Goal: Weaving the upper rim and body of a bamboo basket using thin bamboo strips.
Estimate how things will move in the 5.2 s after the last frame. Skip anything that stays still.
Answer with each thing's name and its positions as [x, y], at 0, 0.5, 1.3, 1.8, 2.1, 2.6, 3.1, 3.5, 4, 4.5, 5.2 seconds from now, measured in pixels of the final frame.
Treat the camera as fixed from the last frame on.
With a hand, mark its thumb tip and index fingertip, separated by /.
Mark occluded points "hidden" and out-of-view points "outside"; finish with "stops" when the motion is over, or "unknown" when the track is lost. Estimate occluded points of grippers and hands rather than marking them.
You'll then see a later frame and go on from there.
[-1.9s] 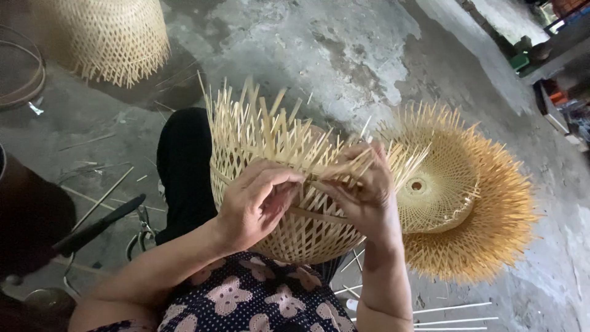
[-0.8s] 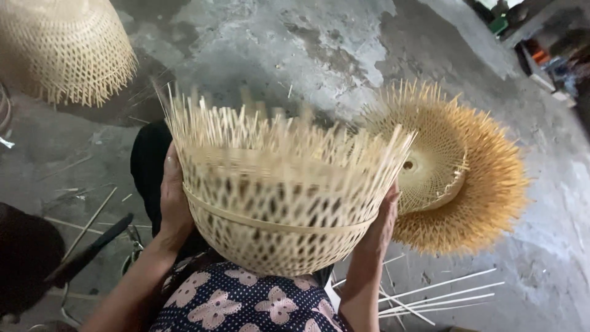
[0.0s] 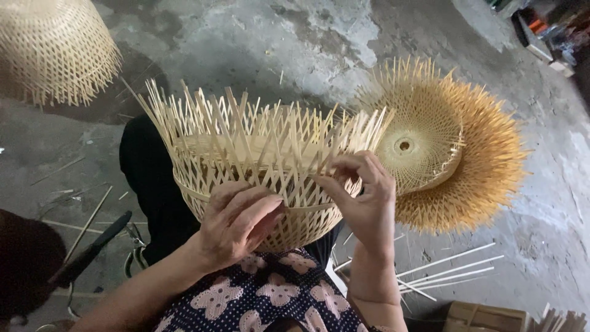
open-weave bamboo basket with a band and spiky unfinished rim: [267, 173] [262, 178] [260, 173] [260, 178] [261, 179] [264, 181] [287, 162] [268, 164] [275, 161] [257, 168] [252, 188]
long thin pale bamboo strip: hidden hidden hidden hidden hidden hidden hidden hidden [444, 254] [464, 253] [391, 305]
short curved bamboo strip: hidden hidden hidden hidden hidden [276, 170] [281, 194] [222, 179] [218, 182] [205, 195] [272, 235]
left hand: [285, 218]/[275, 202] [285, 219]/[276, 201] [284, 215]/[273, 193] [286, 218]/[273, 198] [288, 222]/[278, 201] [270, 195]/[264, 176] [306, 191]/[301, 177] [278, 215]/[279, 208] [357, 249]/[359, 243] [468, 290]/[471, 284] [271, 255]/[260, 245]
right hand: [319, 179]/[330, 164] [312, 187]/[311, 187] [314, 178]/[315, 171] [291, 182]/[293, 169] [277, 190]/[286, 164] [285, 187]/[284, 175] [292, 208]/[284, 179] [468, 224]/[477, 223] [376, 273]/[382, 287] [415, 274]/[416, 268] [469, 245]/[468, 251]

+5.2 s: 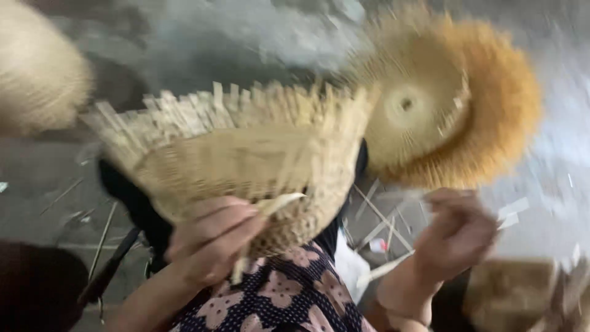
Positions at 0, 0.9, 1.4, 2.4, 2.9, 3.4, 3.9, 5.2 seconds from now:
open-weave bamboo basket with a band and spiky unfinished rim: [244, 171] [244, 203] [253, 191] [268, 181] stops
long thin pale bamboo strip: [392, 266] [457, 222] [441, 157] [423, 165] stops
left hand: [269, 229]/[257, 221] [271, 227]/[262, 209] [264, 203]/[255, 191] [300, 204]/[310, 186] [293, 203]/[298, 187] [292, 198]/[302, 187] [306, 190]/[290, 174] [293, 180]/[285, 189]
right hand: [451, 197]/[451, 203] [319, 211]/[316, 203] [327, 190]/[334, 192] [323, 232]/[336, 203] [330, 244]/[338, 202] [326, 244]/[330, 199] [326, 254]/[329, 203] [318, 259]/[324, 199]

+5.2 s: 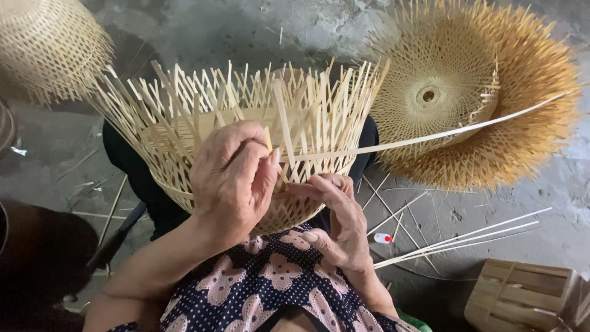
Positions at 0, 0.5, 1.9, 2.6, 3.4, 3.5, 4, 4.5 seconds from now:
open-weave bamboo basket with a band and spiky unfinished rim: [249, 149] [248, 149] [244, 164] [243, 167] [240, 164] [241, 164] [241, 166] [235, 163]
long thin pale bamboo strip: [429, 137] [451, 144] [487, 203] [478, 216] [466, 199] [465, 204] [384, 228] [443, 238]
left hand: [276, 148]/[265, 158] [299, 175]/[302, 161] [303, 180]/[306, 170] [304, 183]/[307, 175] [306, 184]/[308, 172] [306, 184]/[308, 174] [318, 189]/[306, 178] [304, 176]/[302, 164]
right hand: [303, 234]/[316, 172] [360, 159]/[370, 138] [317, 165]/[327, 146] [312, 174]/[320, 121] [326, 176]/[331, 164] [324, 175]/[328, 154] [318, 172]/[319, 163] [324, 169]/[331, 168]

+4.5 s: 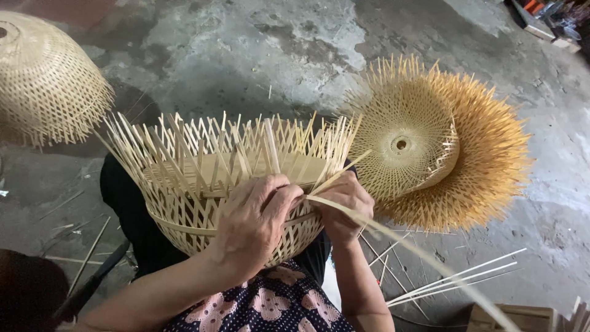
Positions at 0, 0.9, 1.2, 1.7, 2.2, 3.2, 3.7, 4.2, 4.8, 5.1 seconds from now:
open-weave bamboo basket with a band and spiky unfinished rim: [235, 189] [247, 192] [257, 204] [246, 189] [257, 185] [254, 195] [248, 194] stops
long thin pale bamboo strip: [419, 254] [427, 185] [396, 182] [400, 159] [422, 157] [405, 159] [395, 162] [404, 166] [398, 164] [397, 165]
left hand: [297, 201]/[295, 189] [311, 208]/[302, 194] [299, 197]/[300, 195] [297, 198]/[297, 194] [303, 196]/[296, 188] [236, 215]/[228, 213] [275, 219]/[261, 216] [286, 210]/[267, 173] [279, 197]/[261, 206] [282, 197]/[262, 197]
right hand: [314, 196]/[320, 194] [344, 192]/[350, 187] [339, 194]/[340, 187] [334, 185]/[337, 186] [323, 191]/[328, 188] stops

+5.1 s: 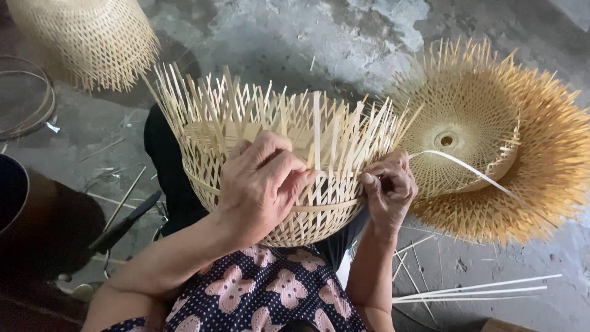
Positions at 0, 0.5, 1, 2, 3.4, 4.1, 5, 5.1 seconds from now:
left hand: [316, 173]/[296, 170] [254, 174]/[243, 167] [287, 162]/[284, 141] [294, 170]/[285, 141] [290, 159]/[287, 151] [305, 167]/[286, 156] [309, 165]/[298, 139] [307, 168]/[303, 135]

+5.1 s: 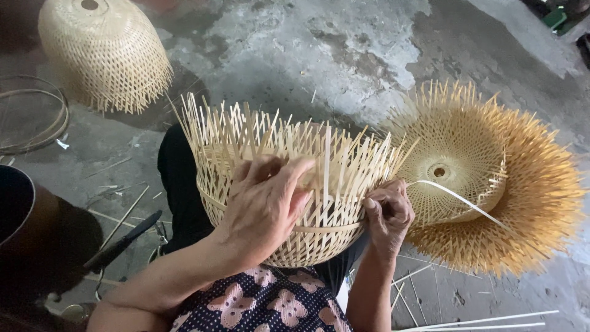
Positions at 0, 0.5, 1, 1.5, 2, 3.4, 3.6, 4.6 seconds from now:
open-weave bamboo basket with a band and spiky unfinished rim: [288, 187] [284, 187] [290, 200] [281, 186] [283, 187] [281, 183] stops
long thin pale bamboo strip: [447, 190] [445, 190] [432, 202] [438, 189] [452, 189] [460, 191] [457, 186] [450, 185]
left hand: [310, 192]/[309, 162] [315, 194]/[310, 174] [320, 204]/[311, 192] [311, 199]/[317, 176] [310, 187]/[313, 177] [341, 189]/[345, 155] [337, 196]/[333, 182] [312, 206]/[307, 212]
right hand: [363, 199]/[369, 196] [359, 197]/[366, 196] [368, 197]/[370, 203] [362, 195]/[365, 199] [356, 201]/[361, 200] [352, 197]/[357, 197] [349, 197]/[355, 196] [348, 194]/[356, 195]

